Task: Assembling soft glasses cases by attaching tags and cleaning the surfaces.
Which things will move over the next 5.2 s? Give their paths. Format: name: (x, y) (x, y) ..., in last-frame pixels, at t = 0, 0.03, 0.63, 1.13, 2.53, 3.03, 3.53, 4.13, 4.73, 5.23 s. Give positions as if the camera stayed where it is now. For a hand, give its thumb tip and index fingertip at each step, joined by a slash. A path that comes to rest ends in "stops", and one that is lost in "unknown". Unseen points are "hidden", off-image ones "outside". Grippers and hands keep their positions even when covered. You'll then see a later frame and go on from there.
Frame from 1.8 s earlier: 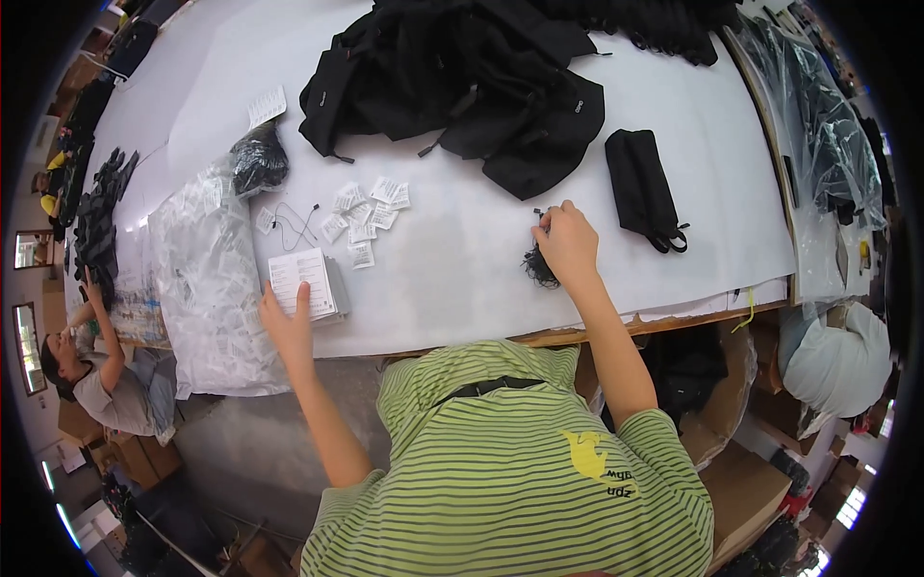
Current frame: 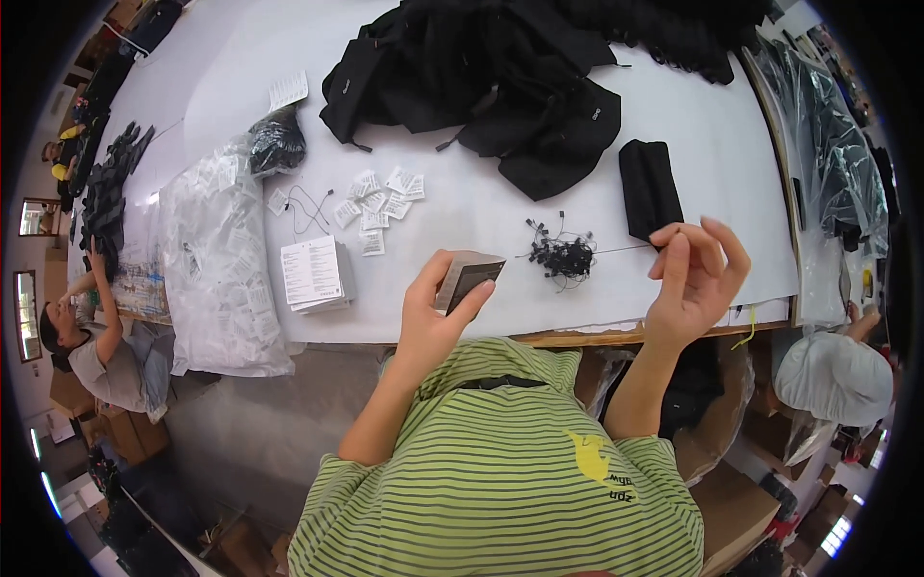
black soft glasses case: (569, 140) (569, 140) (569, 140) (569, 140) (569, 137) (525, 189) (501, 202) (493, 209) (492, 204) (499, 199)
black and white paper tag: (471, 281) (470, 280) (477, 285) (475, 296) (542, 259) (518, 273) (519, 267) (449, 306) (440, 296) (444, 292)
thin black tag string: (624, 250) (621, 250) (516, 258) (507, 272) (561, 256) (516, 246) (490, 253) (477, 265) (462, 260) (453, 247)
left hand: (491, 288)/(480, 267) (491, 290)/(480, 266) (492, 287)/(488, 265) (492, 297)/(493, 280) (546, 154)/(535, 146) (498, 248)/(506, 237) (448, 240)/(444, 237) (457, 254)/(458, 245) (454, 254)/(454, 246) (442, 245)/(445, 242)
right hand: (656, 223)/(672, 196) (674, 230)/(697, 205) (517, 272)/(537, 232) (509, 276)/(517, 269) (562, 264)/(562, 266) (516, 253)/(517, 245) (532, 250)/(530, 246) (489, 282)/(487, 285) (468, 271)/(458, 283) (440, 283)/(462, 256)

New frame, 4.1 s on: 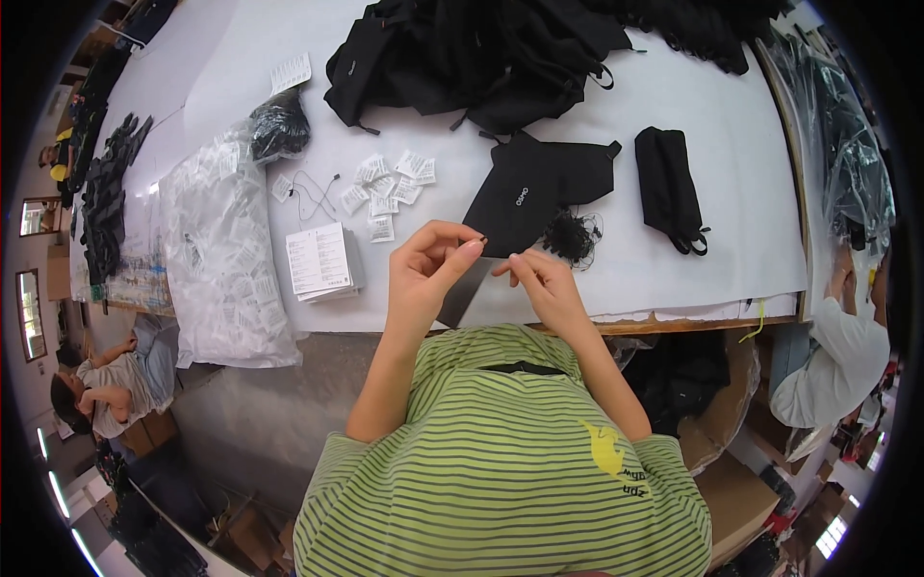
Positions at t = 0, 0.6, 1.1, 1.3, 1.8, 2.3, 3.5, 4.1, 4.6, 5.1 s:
black soft glasses case: (513, 199) (511, 193) (517, 187) (518, 184) (520, 193) (522, 191) (527, 192) (546, 202) (528, 241) (517, 275)
black and white paper tag: (462, 296) (454, 287) (457, 281) (477, 279) (493, 266) (491, 272) (506, 282) (547, 321) (541, 306) (535, 316)
thin black tag string: (492, 255) (477, 250) (468, 236) (470, 232) (484, 246) (481, 250) (496, 266) (545, 290) hidden hidden
left hand: (474, 245)/(474, 235) (470, 246)/(470, 236) (458, 235)/(460, 232) (447, 230)/(448, 229) (464, 237)/(463, 235) (473, 244)/(469, 243) (490, 273)/(482, 275) (529, 287)/(534, 269) (506, 265)/(520, 250) (488, 292)/(506, 280)
right hand: (504, 272)/(502, 274) (483, 261)/(471, 272) (453, 272)/(475, 243) (483, 273)/(498, 246) (495, 282)/(509, 268) (486, 261)/(492, 255) (501, 268)/(504, 271) (555, 221)/(557, 191) (569, 255)/(558, 218) (552, 273)/(533, 235)

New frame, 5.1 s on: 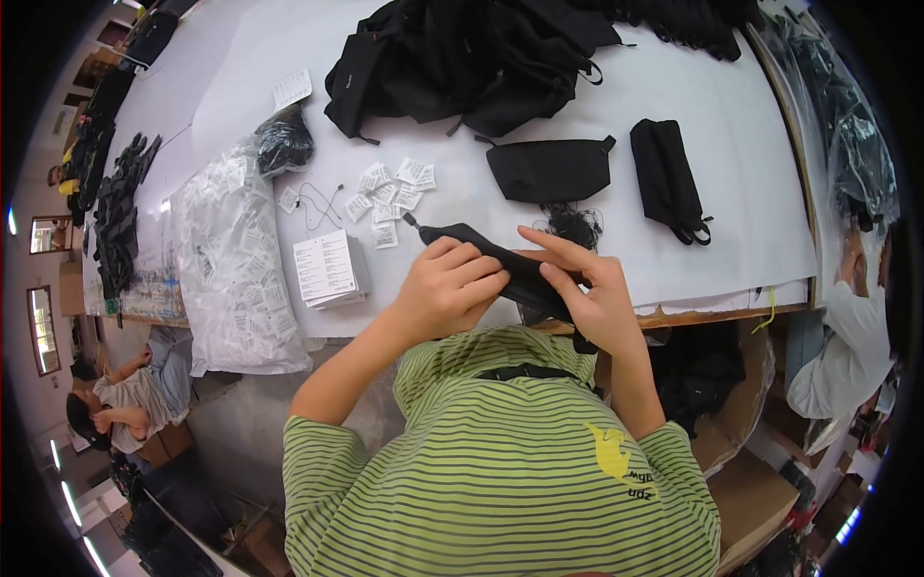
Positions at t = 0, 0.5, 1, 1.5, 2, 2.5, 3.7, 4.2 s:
black soft glasses case: (511, 270) (505, 268) (473, 337) (489, 359) (486, 318) (503, 324) (449, 235) (437, 229)
black and white paper tag: (534, 312) (532, 330) (636, 318) (597, 181) (544, 213) hidden hidden hidden
thin black tag string: hidden hidden (581, 294) (578, 266) (575, 270) hidden hidden hidden
left hand: (487, 291)/(503, 277) (480, 295)/(473, 272) (453, 354)/(450, 340) (478, 376)/(475, 359) (479, 351)/(472, 332) (493, 326)/(487, 310) (440, 235)/(431, 206) (424, 219)/(407, 194)
right hand: (548, 268)/(527, 231) (531, 318)/(526, 263) (618, 290)/(611, 249) (608, 188)/(591, 203) (561, 214)/(580, 244) (535, 349)/(542, 325) (523, 279)/(519, 252) (533, 280)/(538, 257)

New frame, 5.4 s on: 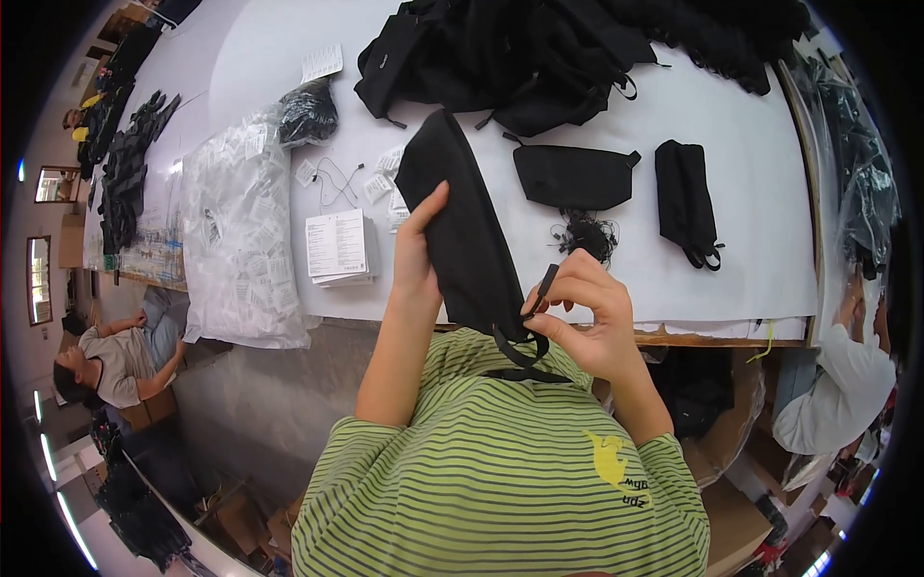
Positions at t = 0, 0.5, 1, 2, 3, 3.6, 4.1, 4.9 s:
black soft glasses case: (465, 231) (461, 213) (525, 243) (745, 193) (716, 197) stops
black and white paper tag: (335, 244) (335, 244) (335, 244) (335, 244) (366, 241) (504, 251) (498, 261) (524, 299)
thin black tag string: hidden hidden hidden hidden hidden (549, 232) (536, 239) (532, 258)
left hand: (441, 189)/(465, 185) (424, 184)/(445, 176) (451, 242)/(414, 175) (318, 250)/(286, 237) (361, 246)/(350, 231) (521, 265)/(503, 226) (511, 257)/(511, 245) (524, 251)/(524, 255)
right hand: (528, 319)/(540, 305) (542, 294)/(557, 252) (576, 261)/(577, 212) (747, 240)/(764, 219) (553, 248)/(559, 244) (549, 242)/(563, 215) (533, 249)/(547, 221) (538, 264)/(540, 261)

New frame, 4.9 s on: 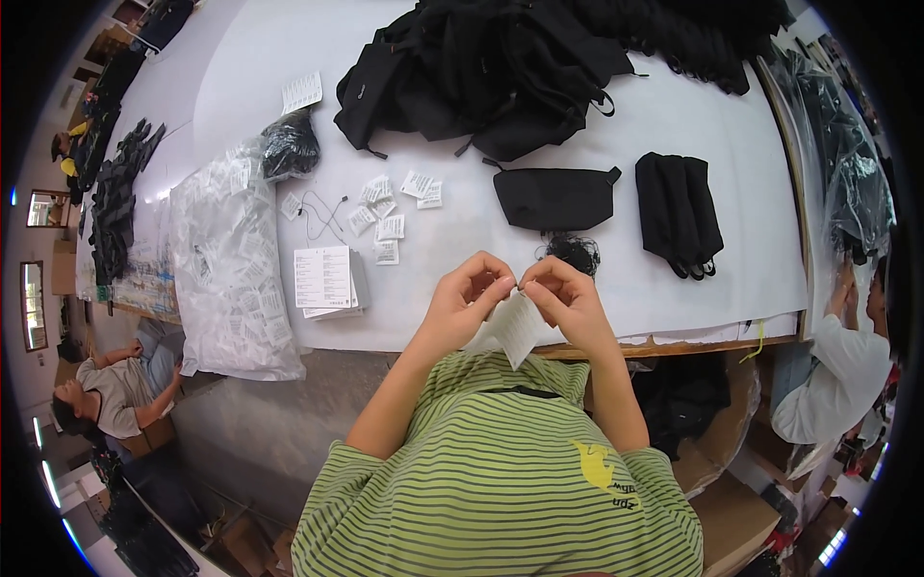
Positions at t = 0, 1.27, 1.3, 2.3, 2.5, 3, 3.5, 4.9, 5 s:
black soft glasses case: (554, 198) (480, 259) (479, 261) (474, 263) (474, 265) (473, 266) (473, 268) (487, 291) (489, 294)
black and white paper tag: (511, 327) (522, 288) (521, 289) (512, 315) (509, 320) (504, 322) (502, 321) (551, 380) (554, 380)
thin black tag string: (517, 286) (489, 318) (489, 319) (507, 324) (510, 330) (507, 335) (503, 334) hidden hidden
left hand: (510, 280)/(509, 282) (469, 330)/(468, 314) (470, 331)/(469, 316) (490, 334)/(488, 327) (497, 342)/(494, 337) (495, 345)/(491, 339) (496, 343)/(490, 338) (507, 330)/(439, 236) (501, 327)/(431, 239)
right hand: (523, 292)/(525, 288) (500, 325)/(501, 316) (498, 326)/(498, 317) (533, 320)/(541, 311) (523, 320)/(530, 318) (511, 321)/(520, 326) (504, 330)/(519, 334) (496, 329)/(517, 322) (500, 326)/(519, 319)

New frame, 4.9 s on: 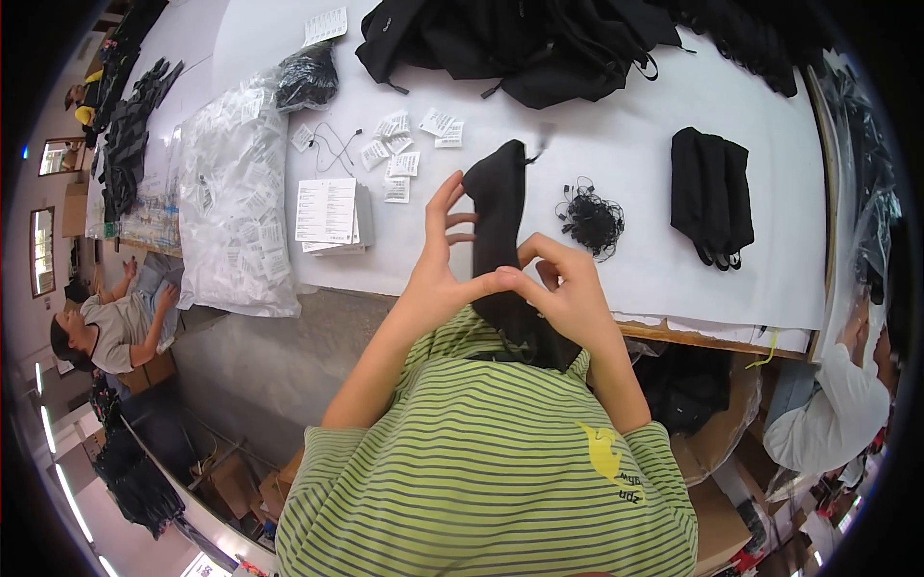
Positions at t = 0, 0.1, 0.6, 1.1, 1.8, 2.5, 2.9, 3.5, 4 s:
black soft glasses case: (500, 238) (501, 242) (488, 260) (502, 265) (502, 301) (459, 290) (447, 297) (478, 339) (498, 296)
black and white paper tag: (556, 346) (559, 347) (566, 349) (586, 351) (576, 369) (625, 319) (640, 308) (579, 221) (519, 242)
left hand: (516, 283)/(453, 174) (510, 280)/(444, 176) (470, 268)/(417, 184) (461, 274)/(480, 263) (458, 310)/(480, 297) (444, 306)/(440, 291) (428, 311)/(422, 296) (463, 357)/(460, 346) (482, 323)/(478, 297)
right hand: (504, 281)/(528, 277) (508, 279)/(530, 274) (516, 276)/(529, 268) (531, 283)/(540, 272) (521, 294)/(526, 285) (615, 328)/(629, 322) (645, 298)/(643, 275) (594, 217)/(572, 222) (534, 251)/(552, 264)

